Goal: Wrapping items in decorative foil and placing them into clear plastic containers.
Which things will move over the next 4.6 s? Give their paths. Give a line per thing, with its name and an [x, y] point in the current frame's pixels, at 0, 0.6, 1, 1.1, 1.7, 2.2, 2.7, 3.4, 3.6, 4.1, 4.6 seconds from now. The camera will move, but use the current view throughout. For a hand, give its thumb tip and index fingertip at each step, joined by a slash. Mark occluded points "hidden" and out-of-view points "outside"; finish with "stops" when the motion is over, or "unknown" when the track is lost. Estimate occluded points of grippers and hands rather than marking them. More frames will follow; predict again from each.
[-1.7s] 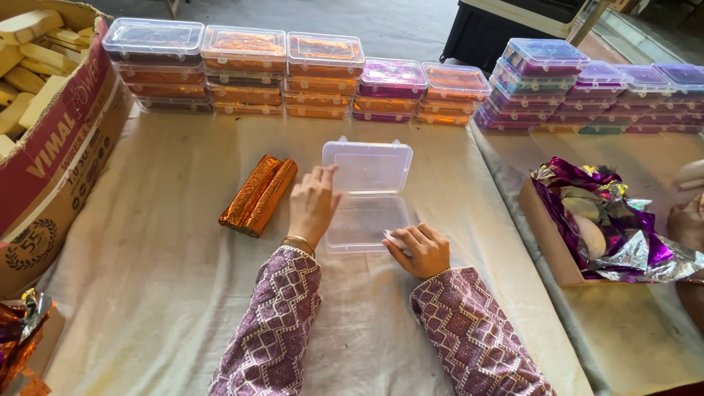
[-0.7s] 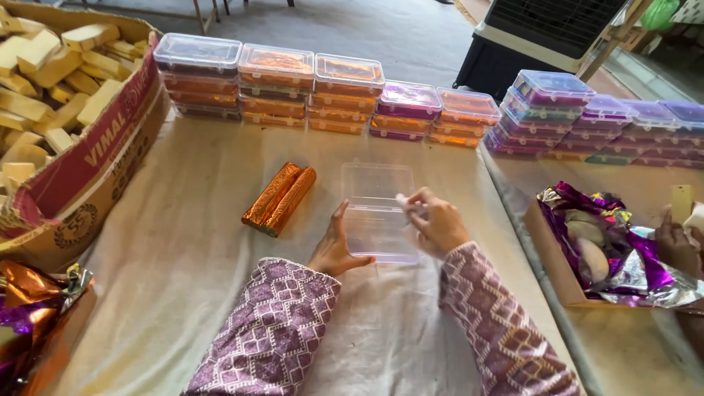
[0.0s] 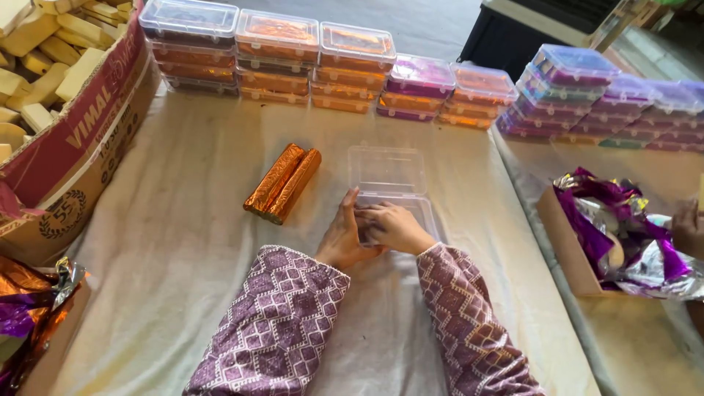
pink wiping cloth: [372, 229] [433, 233] [380, 222] [405, 218] [379, 232] [370, 221] [371, 222] [399, 220] [387, 215] [382, 234] [377, 234]
right hand: [370, 230]/[357, 219] [409, 237]/[404, 239] [383, 222]/[375, 213] [399, 218]/[399, 215] [385, 242]/[378, 241] [373, 241]/[361, 239] [382, 233]/[369, 219] [402, 235]/[404, 223] [391, 220]/[393, 214] [380, 239]/[374, 242] [379, 237]/[369, 235]

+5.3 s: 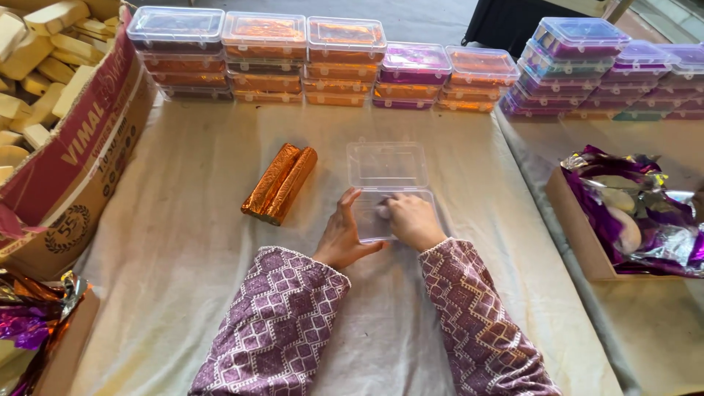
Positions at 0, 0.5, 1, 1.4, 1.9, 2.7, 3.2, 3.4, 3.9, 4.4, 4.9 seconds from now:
pink wiping cloth: [384, 210] [416, 226] [368, 216] [368, 222] [368, 230] [377, 227] [380, 224] [372, 220] [374, 226] [376, 231] [407, 217]
right hand: [393, 215]/[392, 210] [400, 231]/[393, 234] [382, 224]/[365, 215] [409, 216]/[410, 215] [366, 217]/[365, 211] [380, 228]/[370, 229] [386, 225]/[375, 217] [376, 220]/[362, 210] [407, 215]/[412, 217] [366, 220]/[365, 217] [399, 200]/[410, 191]

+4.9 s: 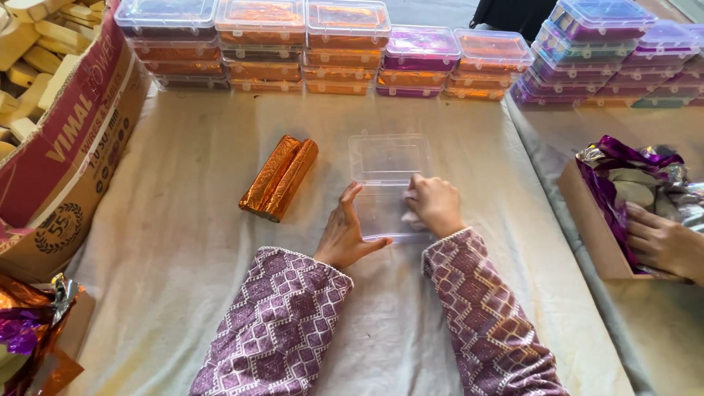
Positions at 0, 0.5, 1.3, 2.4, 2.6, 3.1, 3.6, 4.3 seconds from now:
pink wiping cloth: [412, 211] [379, 220] [372, 217] [380, 210] [397, 201] [392, 225] [392, 224] [396, 213]
right hand: [405, 194]/[415, 185] [383, 224]/[367, 223] [375, 220]/[362, 212] [388, 214]/[380, 202] [403, 213]/[397, 196] [391, 224]/[385, 229] [394, 223]/[386, 225] [395, 213]/[400, 203]

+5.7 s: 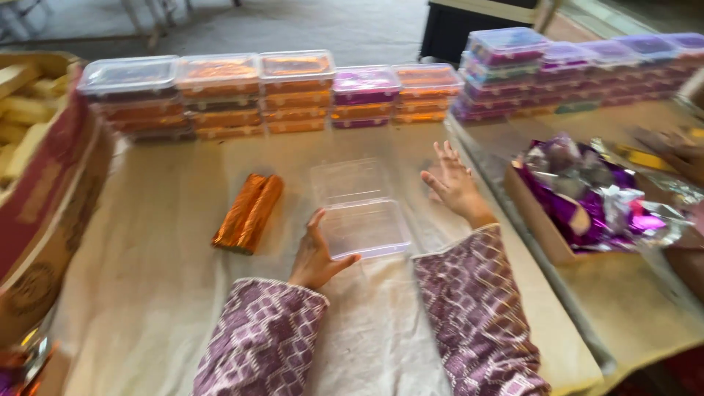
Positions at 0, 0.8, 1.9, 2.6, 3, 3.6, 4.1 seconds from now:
orange foil-wrapped bar: [259, 215] [262, 206] [269, 211] [319, 194] [365, 178] [377, 171] [356, 181]
left hand: [357, 255]/[319, 209] [277, 210]/[265, 197] [272, 221]/[260, 204] [309, 201]/[282, 184] [350, 188]/[326, 172] [360, 185]/[358, 171] [354, 192]/[328, 146]
right hand: [423, 180]/[436, 148] [403, 257]/[378, 205] [373, 231]/[369, 193] [364, 209]/[368, 169] [374, 188]/[363, 175] [397, 176]/[373, 166] [370, 192]/[367, 171]

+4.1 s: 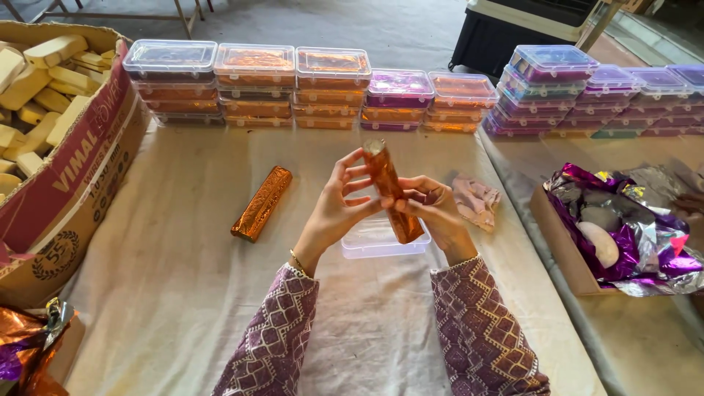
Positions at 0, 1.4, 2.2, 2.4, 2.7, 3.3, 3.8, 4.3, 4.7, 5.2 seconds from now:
orange foil-wrapped bar: [392, 192] [377, 243] [384, 243] stops
orange foil-wrapped bar: [262, 204] [262, 204] [262, 204] [265, 198] [270, 197] [338, 180] [377, 185] [389, 183] [391, 184] [376, 189]
left hand: [386, 202]/[363, 152] [359, 249]/[359, 235] [330, 207]/[318, 192] [283, 207]/[253, 175] [279, 206]/[244, 176] [335, 182]/[307, 168] [372, 189]/[343, 169] [380, 188]/[354, 171] [381, 192]/[362, 168] [372, 194]/[355, 146]
right hand: [400, 203]/[399, 182] [392, 252]/[379, 232] [389, 238]/[385, 220] [389, 224]/[388, 210] [391, 219]/[390, 208] [389, 209]/[388, 196] [396, 193]/[408, 153] [401, 187]/[392, 179] [402, 185]/[392, 169] [385, 198]/[384, 169]

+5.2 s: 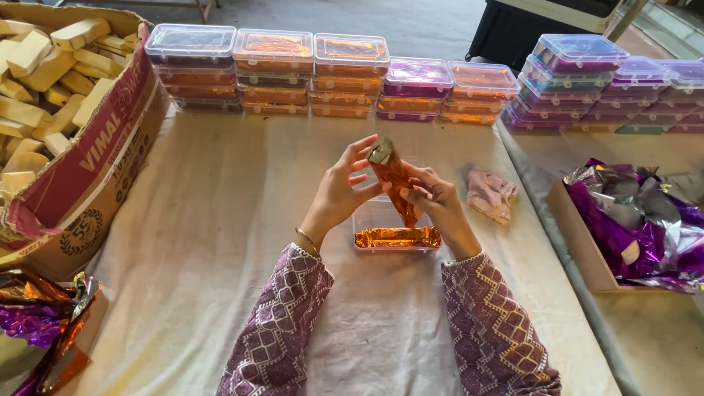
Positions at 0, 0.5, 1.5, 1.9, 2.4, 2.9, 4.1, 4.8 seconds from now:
orange foil-wrapped bar: [396, 183] [389, 188] [396, 194] [399, 182] [394, 173] [404, 190] [401, 216] [401, 216]
left hand: [390, 188]/[373, 137] [389, 193]/[380, 149] [387, 191]/[380, 177] [383, 179]/[375, 169] [375, 169]/[370, 161] [390, 188]/[386, 176] [386, 219]/[380, 204] [367, 215]/[378, 200]
right hand: [403, 192]/[402, 162] [395, 205]/[386, 173] [414, 209]/[406, 181] [418, 202]/[425, 158] [439, 181]/[440, 167] [427, 204]/[426, 176] [419, 224]/[417, 205] [425, 223]/[416, 206]

